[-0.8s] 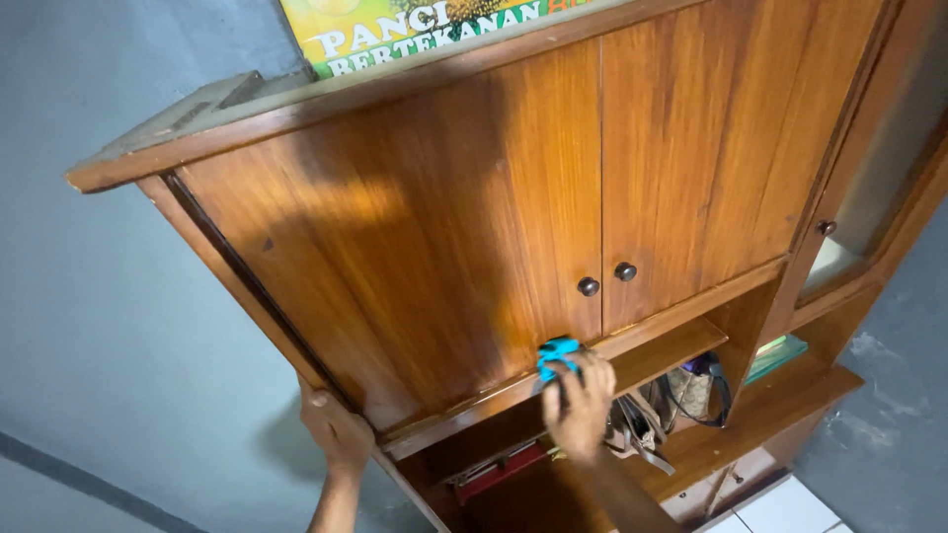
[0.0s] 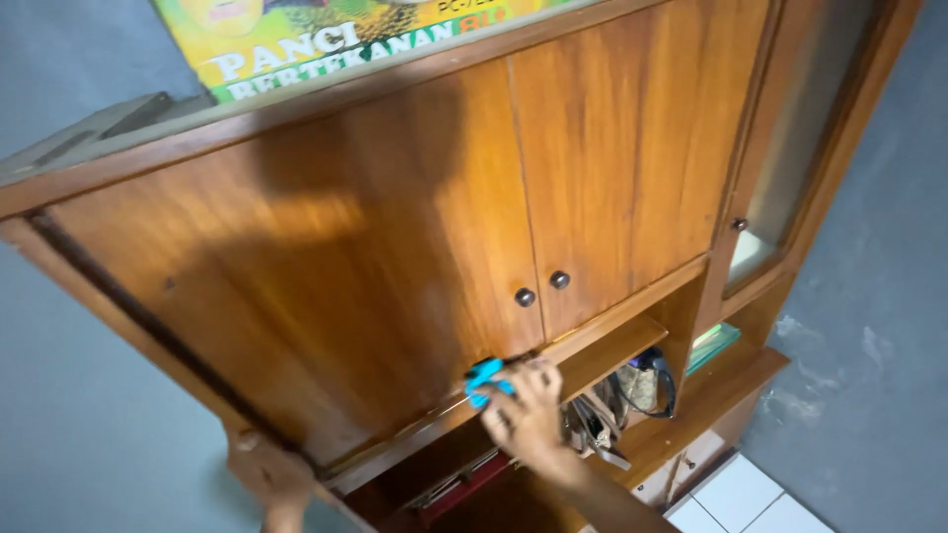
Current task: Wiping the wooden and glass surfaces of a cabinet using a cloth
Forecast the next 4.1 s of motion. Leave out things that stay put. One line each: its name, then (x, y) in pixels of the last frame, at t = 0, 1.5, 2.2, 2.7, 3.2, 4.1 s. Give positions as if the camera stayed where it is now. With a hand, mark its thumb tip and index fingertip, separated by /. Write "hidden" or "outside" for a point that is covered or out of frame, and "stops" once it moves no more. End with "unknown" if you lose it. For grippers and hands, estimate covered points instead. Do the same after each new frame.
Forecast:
turquoise cleaning cloth: (486, 382) (481, 373) (128, 288) (368, 460) (520, 438) (585, 476)
left hand: (248, 433)/(258, 415) (247, 435)/(242, 387) (236, 451)/(221, 387) (241, 443)/(225, 395) (246, 447)/(238, 389) (591, 482)/(581, 493)
right hand: (488, 397)/(477, 386) (475, 379)/(476, 364) (174, 339)/(121, 301) (371, 478)/(375, 464) (535, 427)/(530, 428) (586, 472)/(577, 483)

